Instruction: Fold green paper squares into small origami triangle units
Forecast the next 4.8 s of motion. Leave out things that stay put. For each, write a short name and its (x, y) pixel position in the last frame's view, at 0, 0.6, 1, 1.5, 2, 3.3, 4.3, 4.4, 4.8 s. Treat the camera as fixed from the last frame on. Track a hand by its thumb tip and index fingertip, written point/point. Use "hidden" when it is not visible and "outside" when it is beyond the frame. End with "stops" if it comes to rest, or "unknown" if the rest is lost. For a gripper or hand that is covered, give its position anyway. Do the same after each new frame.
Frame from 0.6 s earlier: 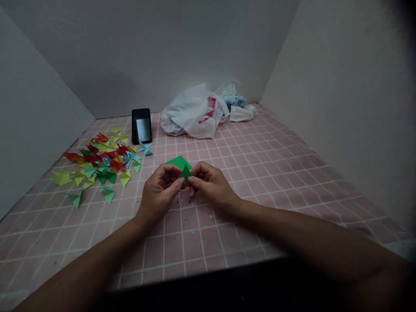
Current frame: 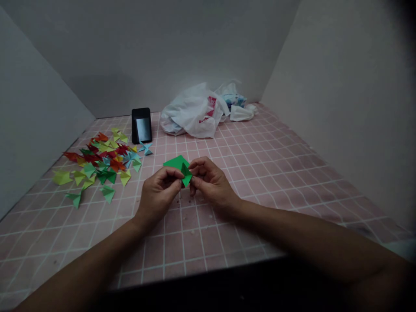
folded green paper piece: (186, 175) (185, 178) (186, 176) (191, 179) (191, 182) (185, 174) (184, 170) (184, 170) (187, 174)
left hand: (184, 181)/(181, 178) (185, 174)/(182, 182) (191, 179)/(187, 187) (195, 183)/(187, 192) (194, 185)/(193, 181) (188, 179)/(187, 181) (186, 178)/(178, 172) (186, 178)/(178, 172) (190, 181)/(181, 174)
right hand: (186, 179)/(190, 169) (189, 178)/(192, 176) (186, 174)/(193, 180) (189, 169)/(197, 181) (189, 169)/(201, 183) (187, 177)/(190, 174) (187, 176)/(190, 178) (187, 177)/(190, 179) (187, 179)/(192, 181)

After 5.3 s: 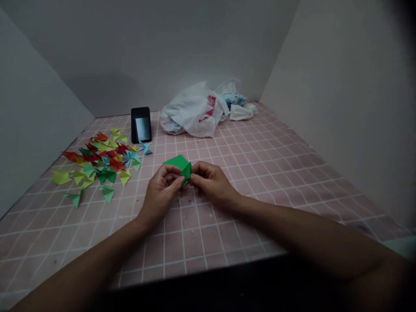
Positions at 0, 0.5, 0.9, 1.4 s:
left hand: (189, 178)/(180, 174) (188, 178)/(188, 180) (187, 178)/(187, 182) (189, 179)/(182, 180)

